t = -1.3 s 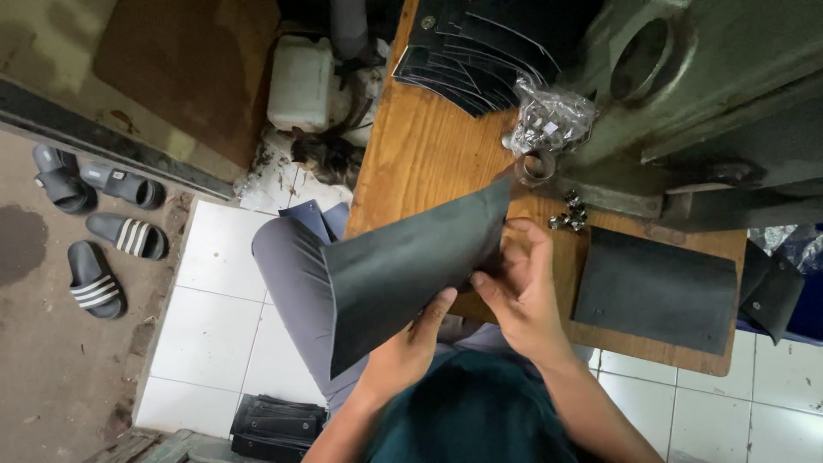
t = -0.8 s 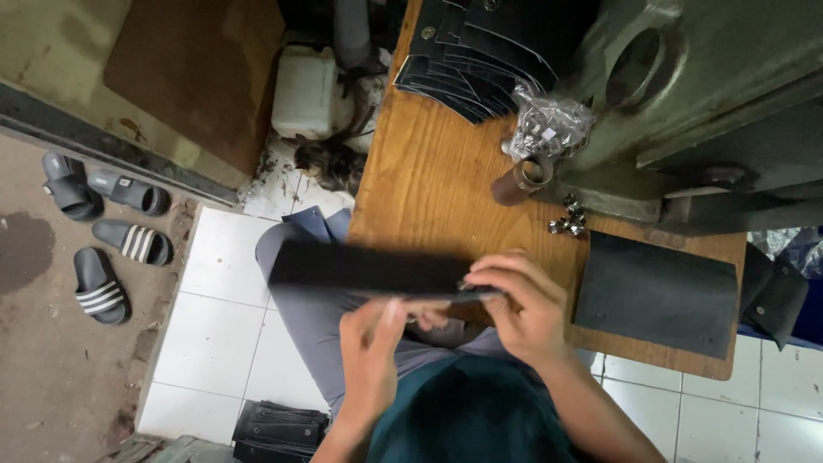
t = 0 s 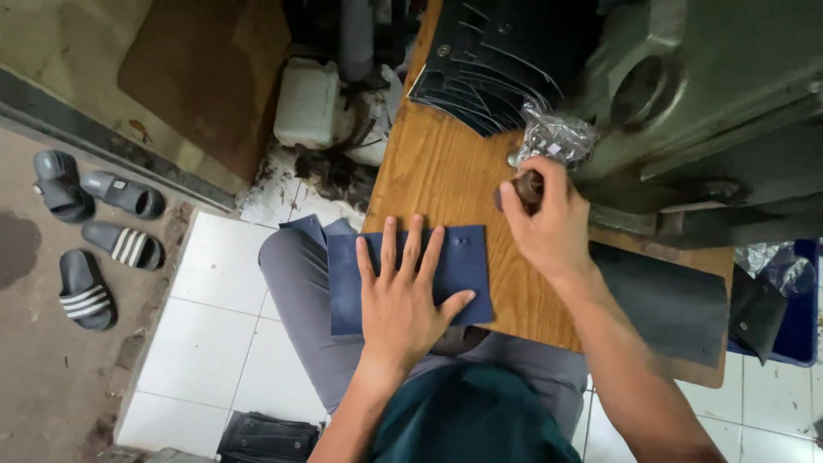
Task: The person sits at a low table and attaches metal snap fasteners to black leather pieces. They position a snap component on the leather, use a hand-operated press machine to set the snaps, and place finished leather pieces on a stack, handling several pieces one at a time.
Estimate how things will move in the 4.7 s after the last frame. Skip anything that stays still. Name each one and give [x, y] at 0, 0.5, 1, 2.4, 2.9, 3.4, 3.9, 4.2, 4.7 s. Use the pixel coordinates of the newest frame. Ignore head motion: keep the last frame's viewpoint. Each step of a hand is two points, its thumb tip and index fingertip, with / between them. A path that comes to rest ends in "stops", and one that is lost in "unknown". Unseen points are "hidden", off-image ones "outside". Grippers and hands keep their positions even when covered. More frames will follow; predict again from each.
black leather piece with blue backing: [409, 278] [405, 280] [405, 275] [409, 278] [408, 280] [410, 280] [404, 290] [333, 311] [224, 275]
brown cylindrical metal tool: [521, 193] [463, 238] [459, 234] [493, 211] [497, 213] [534, 238] [534, 230] stops
left hand: [472, 296]/[439, 230] [467, 293]/[435, 224] [464, 287]/[435, 221] [472, 300]/[421, 221] [473, 300]/[420, 223] [466, 293]/[423, 226] [339, 303]/[338, 309] [282, 344]/[307, 299] [206, 322]/[225, 331]
right hand: [500, 190]/[519, 168] [450, 237]/[436, 220] [448, 236]/[434, 222] [471, 215]/[480, 197] [478, 210]/[481, 195] [521, 232]/[533, 212] [450, 329]/[457, 284] [397, 339]/[383, 324] [392, 320]/[387, 278]

